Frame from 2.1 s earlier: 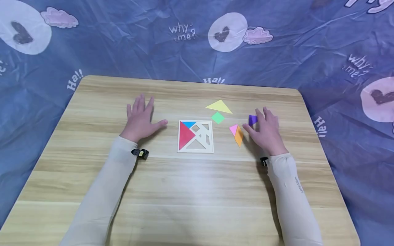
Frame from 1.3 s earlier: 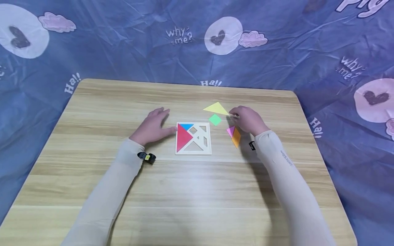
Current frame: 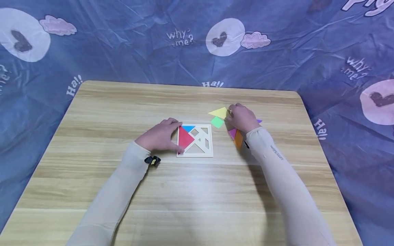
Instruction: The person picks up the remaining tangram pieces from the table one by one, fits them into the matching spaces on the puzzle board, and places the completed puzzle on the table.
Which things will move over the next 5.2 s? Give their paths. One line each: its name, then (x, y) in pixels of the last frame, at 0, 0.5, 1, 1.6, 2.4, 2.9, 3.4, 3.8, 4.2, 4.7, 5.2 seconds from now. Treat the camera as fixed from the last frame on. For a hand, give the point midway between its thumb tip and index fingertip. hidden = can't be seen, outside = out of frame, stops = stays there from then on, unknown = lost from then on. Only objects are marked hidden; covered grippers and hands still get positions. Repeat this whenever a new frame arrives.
large yellow triangle piece: (220, 113) (221, 112) (222, 113) (227, 114) (232, 107) (227, 110) (222, 112) (218, 116) (214, 121) (209, 132) (202, 143)
right hand: (232, 116) (232, 119) (234, 120) (240, 119) (244, 111) (239, 114) (234, 117) (230, 120) (226, 125) (222, 134) (215, 143)

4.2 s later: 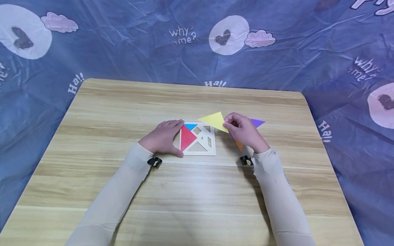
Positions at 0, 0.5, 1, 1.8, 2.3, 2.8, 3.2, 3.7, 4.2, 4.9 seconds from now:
large yellow triangle piece: (215, 121) (211, 132) (203, 143) (198, 146) stops
right hand: (228, 125) (223, 134) (216, 143) (211, 147) (211, 147) (211, 146) (211, 146) (210, 147) (219, 140) (241, 128)

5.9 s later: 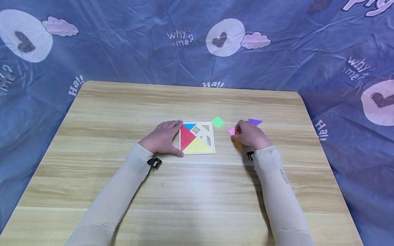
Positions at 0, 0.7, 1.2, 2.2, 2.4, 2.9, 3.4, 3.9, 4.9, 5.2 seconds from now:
orange parallelogram piece: (238, 141) (239, 139) (238, 138) (239, 130) (239, 130) (239, 132) (238, 131) (239, 131) (236, 124) (235, 124)
right hand: (239, 135) (243, 138) (242, 139) (245, 132) (246, 130) (244, 128) (244, 128) (245, 127) (243, 121) (242, 120)

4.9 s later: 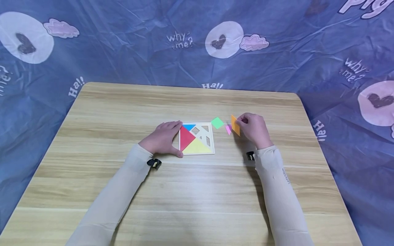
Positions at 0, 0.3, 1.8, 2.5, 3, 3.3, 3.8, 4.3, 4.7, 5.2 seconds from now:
orange parallelogram piece: (235, 125) (234, 125) (216, 128) (208, 136) (208, 139) stops
right hand: (242, 122) (241, 121) (222, 126) (213, 134) (213, 137) (212, 139) (213, 139) (213, 140) (213, 138) (211, 141)

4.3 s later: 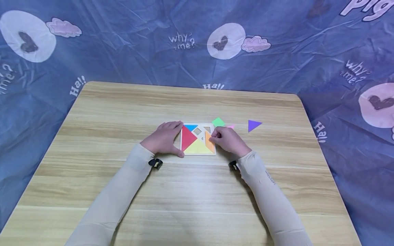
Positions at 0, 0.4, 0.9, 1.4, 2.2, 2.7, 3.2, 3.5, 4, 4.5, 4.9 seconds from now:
small pink triangle piece: (231, 127) (231, 127) (231, 127) (231, 127) hidden hidden (228, 130) (236, 129) (243, 125) stops
right hand: (215, 140) (214, 139) (212, 142) (214, 144) (221, 130) (222, 132) (229, 134) (233, 131) (222, 133) (224, 135) (225, 137)

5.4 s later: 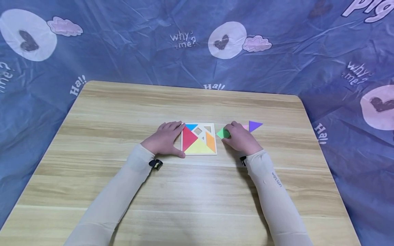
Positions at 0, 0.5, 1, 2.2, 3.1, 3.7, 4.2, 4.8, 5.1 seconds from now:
green square piece: (223, 134) (225, 134) (225, 133) (226, 132) (225, 129) (224, 127) (221, 126) (207, 126) (203, 127)
right hand: (228, 136) (231, 137) (232, 135) (233, 135) (233, 128) (232, 123) (228, 124) (215, 124) (210, 125)

